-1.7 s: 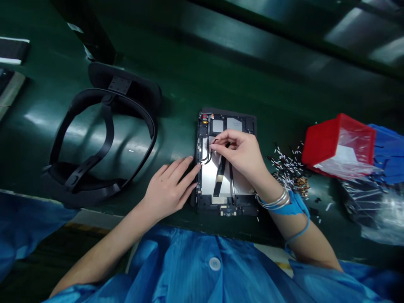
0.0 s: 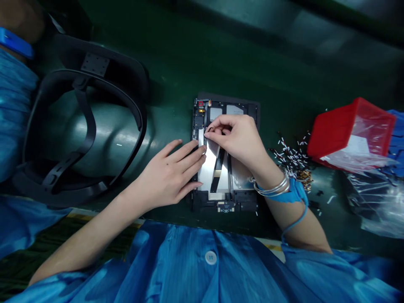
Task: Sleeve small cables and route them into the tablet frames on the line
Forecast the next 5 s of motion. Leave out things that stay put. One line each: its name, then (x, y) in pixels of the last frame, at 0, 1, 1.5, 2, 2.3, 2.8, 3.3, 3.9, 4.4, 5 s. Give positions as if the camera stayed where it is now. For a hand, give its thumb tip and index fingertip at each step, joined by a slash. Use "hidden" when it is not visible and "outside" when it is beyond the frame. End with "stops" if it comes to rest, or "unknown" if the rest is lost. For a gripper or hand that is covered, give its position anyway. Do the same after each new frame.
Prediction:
black tablet frame with silver panel: (225, 156) (232, 164) (282, 77) (325, 18) stops
small black cable: hidden hidden (289, 207) (282, 216) (290, 209) (274, 197) (294, 218) (302, 200) (307, 196) (303, 187)
left hand: (202, 182)/(209, 160) (192, 187)/(190, 164) (225, 85)/(224, 74) unknown
right hand: (205, 132)/(207, 135) (252, 178)/(258, 155) (306, 224)/(300, 221) (296, 228)/(291, 227) (309, 220)/(302, 218) (292, 201)/(287, 203) (305, 230)/(308, 234) (333, 220)/(332, 218) (347, 207)/(352, 212) (338, 200)/(330, 196)

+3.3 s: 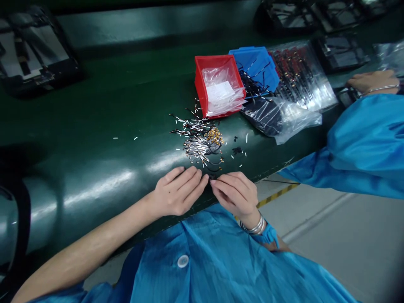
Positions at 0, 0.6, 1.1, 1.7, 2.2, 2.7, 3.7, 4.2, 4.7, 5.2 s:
small black cable: (210, 178) (194, 162) (194, 157) (193, 151) (185, 147) (184, 150) (162, 130) stops
left hand: (200, 187)/(210, 186) (197, 165)/(197, 172) (196, 167)/(196, 163) (184, 159)/(194, 153) (183, 151)/(181, 150) (183, 154)/(184, 151) (157, 139)/(154, 135) (214, 188)/(222, 170) stops
right hand: (212, 183)/(209, 186) (200, 168)/(193, 168) (198, 152)/(193, 156) (194, 150)/(186, 152) (192, 138)/(186, 139) (184, 151)/(178, 152) (236, 165)/(230, 165) (244, 156)/(241, 161) (237, 153)/(234, 155) (245, 157)/(244, 158)

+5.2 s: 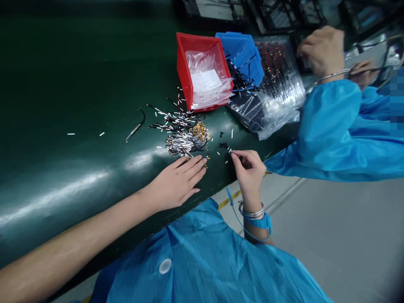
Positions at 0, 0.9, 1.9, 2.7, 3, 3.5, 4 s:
left hand: (201, 189)/(206, 169) (201, 190)/(206, 169) (200, 190)/(206, 170) (197, 195)/(203, 178) (198, 195)/(204, 177) (197, 194)/(204, 177) (91, 134)/(110, 126)
right hand: (231, 154)/(229, 154) (210, 158)/(209, 160) (225, 131)/(221, 133) (212, 167)/(210, 169) (207, 167)/(205, 168) (208, 175)/(202, 168) (152, 132)/(152, 133)

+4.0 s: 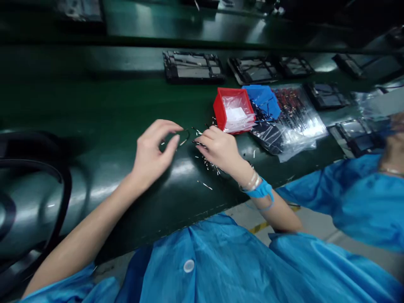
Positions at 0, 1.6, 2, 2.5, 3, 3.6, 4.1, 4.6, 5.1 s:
black tablet frame with silver panel: (193, 67) (169, 86) (158, 185) (168, 180) stops
small black cable: (186, 139) (241, 226) (198, 200) (139, 191) (140, 191) (144, 183) (143, 183) (143, 183) (145, 180)
left hand: (181, 140)/(187, 137) (154, 124)/(153, 135) (181, 234)/(184, 228) (122, 224)/(127, 211) (132, 217)/(136, 198) (141, 216)/(141, 194) (141, 215)/(140, 194) unknown
right hand: (200, 145)/(198, 145) (230, 209)/(233, 217) (199, 199)/(202, 197) (137, 188)/(136, 187) (138, 185)/(138, 186) (137, 168)/(140, 165) (134, 170)/(140, 168) (131, 171)/(138, 171) (136, 168)/(141, 170)

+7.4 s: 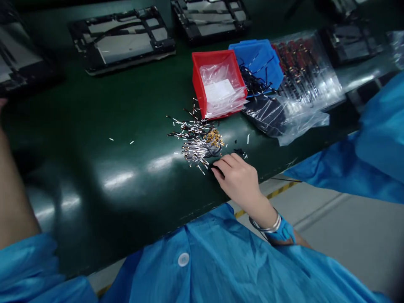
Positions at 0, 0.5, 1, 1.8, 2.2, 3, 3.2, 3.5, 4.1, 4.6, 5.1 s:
black tablet frame with silver panel: (123, 40) (111, 36) (92, 52) (136, 181) stops
black tablet frame with silver panel: (211, 15) (211, 15) (211, 15) (211, 15) (211, 15) (211, 15) (211, 15) (211, 15) (211, 15) (211, 15) (130, 12)
small black cable: hidden (211, 165) (222, 158) (159, 205) (159, 180) (147, 157) (131, 159) (136, 160) (153, 164) (180, 127) (185, 123)
right hand: (215, 165)/(214, 170) (219, 164)/(216, 169) (235, 157)/(230, 161) (181, 190)/(168, 203) (158, 180)/(149, 189) (187, 96)/(184, 101) (133, 163)/(127, 168) (136, 161)/(134, 165) (197, 98)/(193, 98) (192, 128)/(181, 131) (202, 126)/(191, 125)

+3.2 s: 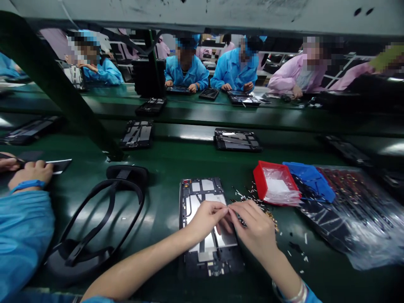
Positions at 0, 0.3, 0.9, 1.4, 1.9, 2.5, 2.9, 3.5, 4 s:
black tablet frame with silver panel: (237, 140) (237, 140) (237, 140) (237, 140) (233, 137) (186, 226) (209, 235) stops
small black cable: (228, 207) (227, 209) (236, 217) (260, 202) (261, 200) (284, 205) (231, 241) (184, 237) (185, 236)
left hand: (234, 209)/(234, 221) (230, 214)/(238, 220) (236, 212)/(234, 218) (222, 159)/(220, 153) (225, 135)/(224, 133) (196, 288)/(183, 270) outside (169, 265)/(174, 248) (173, 264)/(180, 245)
right hand: (232, 210)/(226, 211) (232, 210)/(228, 212) (272, 190)/(268, 189) (267, 206)/(262, 205) (271, 207)/(267, 204) (294, 203)/(294, 202) (235, 228)/(239, 223) (184, 225)/(186, 221) (186, 221)/(187, 223)

